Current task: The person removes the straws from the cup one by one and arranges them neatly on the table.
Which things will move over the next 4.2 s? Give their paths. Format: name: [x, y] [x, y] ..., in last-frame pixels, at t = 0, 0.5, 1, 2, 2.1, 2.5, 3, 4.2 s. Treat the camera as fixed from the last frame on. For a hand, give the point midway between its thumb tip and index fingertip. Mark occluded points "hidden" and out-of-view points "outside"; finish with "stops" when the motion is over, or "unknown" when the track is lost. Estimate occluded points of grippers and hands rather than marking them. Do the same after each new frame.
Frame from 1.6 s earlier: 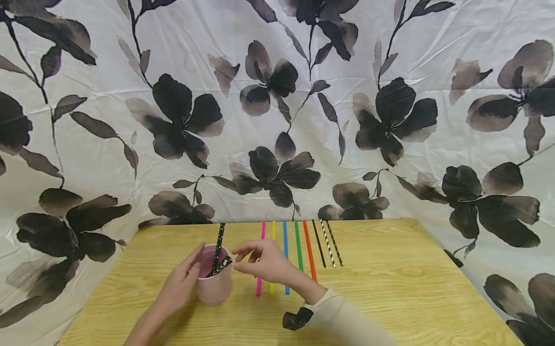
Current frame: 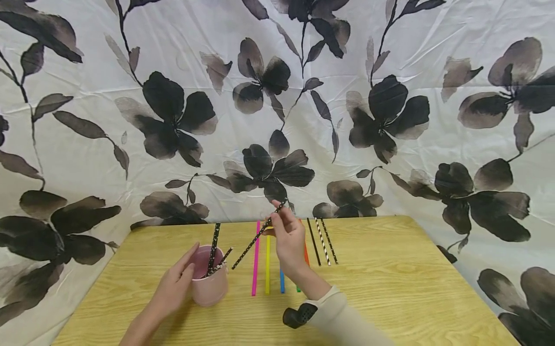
black paper straw with small pale pattern: [258, 235] [309, 224] [337, 227] [338, 240] stops
right hand: [264, 208] [301, 199] [320, 205] [324, 221] [323, 222] [322, 223] stops

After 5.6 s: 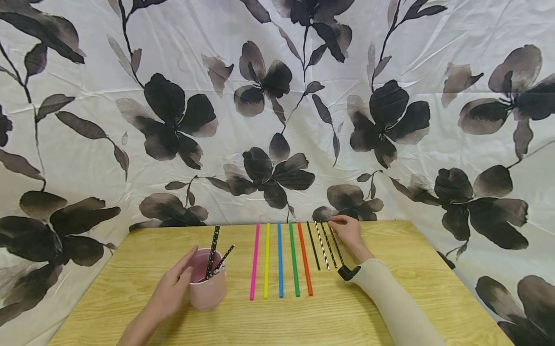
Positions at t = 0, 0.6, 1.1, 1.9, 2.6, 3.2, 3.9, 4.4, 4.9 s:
black paper straw with pale dots: [221, 261] [221, 261] [221, 261] [219, 263] [281, 223] [328, 212] [346, 227] [349, 241] [348, 245]
right hand: [320, 220] [257, 235] [226, 249] [216, 256] [274, 195] [317, 190] [330, 206] [334, 216] [333, 226]

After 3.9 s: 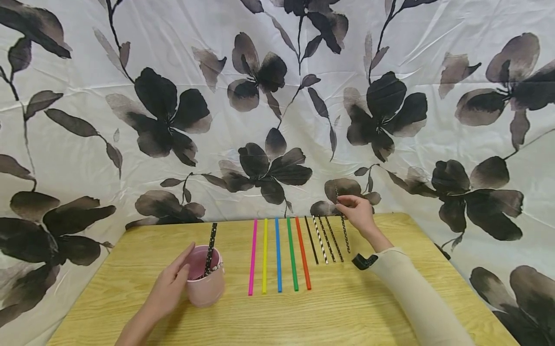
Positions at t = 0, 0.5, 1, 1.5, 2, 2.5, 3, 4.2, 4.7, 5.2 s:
black paper straw with pale dots: [343, 222] [346, 235] [346, 239] stops
right hand: [327, 201] [331, 210] [330, 221] [328, 223] [327, 223] [327, 223] [326, 222] [321, 213] [265, 235] [220, 265]

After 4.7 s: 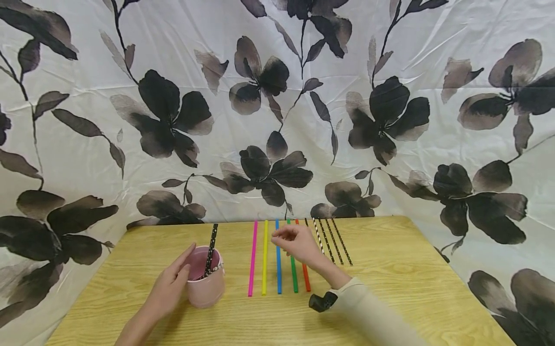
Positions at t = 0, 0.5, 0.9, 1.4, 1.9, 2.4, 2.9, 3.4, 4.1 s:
black paper straw with fine speckles: hidden [210, 275] [210, 274] [205, 278] [204, 279] [260, 266] [311, 273] [324, 291] [327, 309]
right hand: [265, 237] [219, 266] [211, 269] [205, 273] [205, 274] [258, 248] [299, 239] [310, 250] [309, 267]

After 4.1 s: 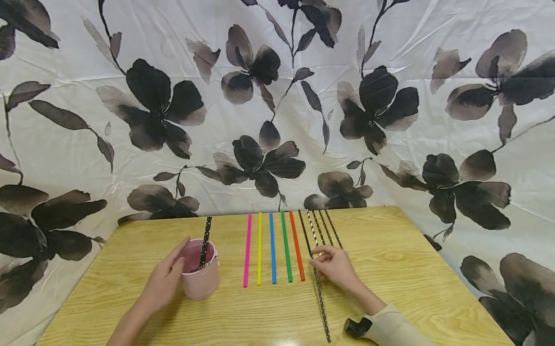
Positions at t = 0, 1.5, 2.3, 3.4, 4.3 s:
right hand: [303, 256] [303, 263] [303, 261] [298, 252] [210, 256]

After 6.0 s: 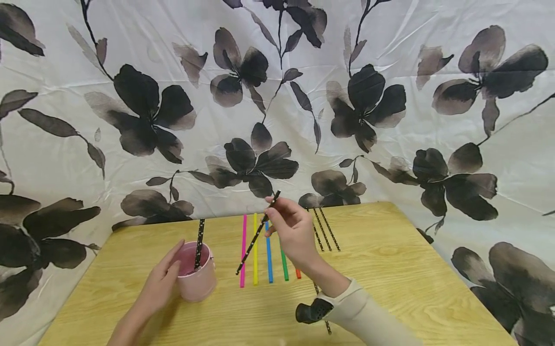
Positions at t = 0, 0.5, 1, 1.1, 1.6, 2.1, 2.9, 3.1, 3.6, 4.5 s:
black paper straw with shiny spots: [258, 234] [308, 252] [326, 259] [327, 263] [330, 279] [331, 285] [332, 290] stops
right hand: [258, 207] [298, 211] [308, 228] [309, 231] [309, 248] [309, 256] [309, 263] stops

